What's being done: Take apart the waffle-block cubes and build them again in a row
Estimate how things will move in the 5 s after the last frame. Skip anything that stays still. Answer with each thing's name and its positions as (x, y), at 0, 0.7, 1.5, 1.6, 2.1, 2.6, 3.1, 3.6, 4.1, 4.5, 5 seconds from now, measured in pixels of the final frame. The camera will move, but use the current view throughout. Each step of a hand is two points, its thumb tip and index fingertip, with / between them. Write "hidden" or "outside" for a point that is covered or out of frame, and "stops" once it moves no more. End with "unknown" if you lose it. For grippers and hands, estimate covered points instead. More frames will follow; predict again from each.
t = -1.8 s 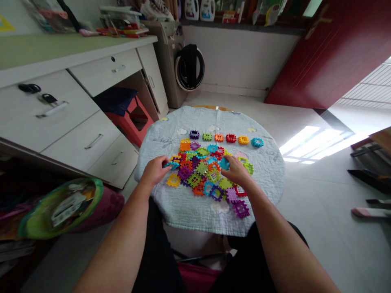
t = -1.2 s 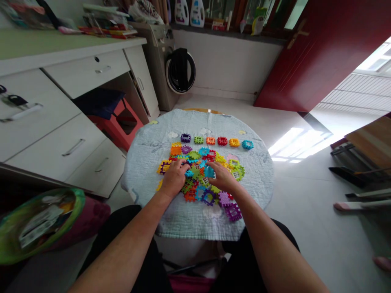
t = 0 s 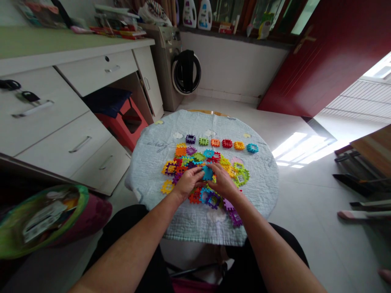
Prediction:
solid turquoise waffle tile: (208, 173) (208, 172) (220, 167) (234, 160) (253, 146) stops
left hand: (205, 172)/(207, 169) (209, 174)/(208, 167) (201, 168)/(200, 163) (190, 160)/(189, 156) (183, 157)/(182, 153) (182, 158)/(181, 154) (177, 154)/(176, 151) (173, 155)/(177, 151) (185, 149)/(185, 146) (176, 158)/(178, 156) (164, 164)/(168, 161)
right hand: (209, 181)/(204, 167) (209, 180)/(204, 166) (220, 173)/(218, 162) (233, 167)/(232, 155) (254, 151)/(255, 143) (253, 151)/(252, 142) (240, 160)/(241, 152) (223, 183)/(220, 175) (219, 179)/(217, 171) stops

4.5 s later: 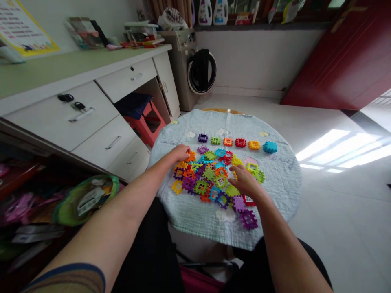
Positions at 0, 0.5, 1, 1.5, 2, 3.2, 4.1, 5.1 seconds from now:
orange waffle tile: (191, 156) (191, 156) (189, 157) (188, 152) (193, 154) (211, 166) (214, 164) (214, 167)
left hand: (188, 156)/(190, 154) (177, 161)/(181, 158) (191, 161)/(188, 154) (190, 154)/(187, 154) (200, 157)/(200, 153) (212, 165)/(212, 161) (217, 170)/(213, 164) (216, 169)/(217, 165)
right hand: (230, 179)/(228, 171) (228, 179)/(227, 172) (234, 177)/(232, 170) (235, 177)/(231, 171) (230, 174)/(225, 170) (222, 168)/(216, 166) (217, 169)/(218, 160) (214, 173)/(216, 161)

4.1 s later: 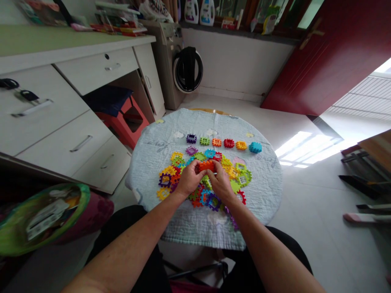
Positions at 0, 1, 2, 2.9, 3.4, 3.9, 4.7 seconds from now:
orange waffle tile: (206, 166) (206, 170) (217, 141) stops
left hand: (208, 173)/(204, 166) (208, 171)/(208, 168) (188, 155)/(186, 153) (181, 153)/(180, 150) (178, 166)/(179, 162) (183, 175)/(184, 169) (185, 171)/(188, 165)
right hand: (208, 171)/(208, 162) (205, 176)/(207, 163) (218, 147)/(219, 138) (224, 144)/(227, 134) (237, 189)/(232, 180) (251, 179)/(242, 172) (239, 167)/(235, 166)

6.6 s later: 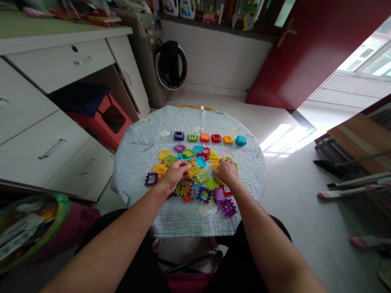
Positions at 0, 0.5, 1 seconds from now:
yellow waffle tile: (216, 166) (213, 160) (201, 167)
left hand: (192, 167)/(188, 166) (191, 169)/(192, 162) (198, 169)/(198, 165)
right hand: (215, 170)/(219, 165) (214, 163)/(212, 159) (199, 168)/(198, 162)

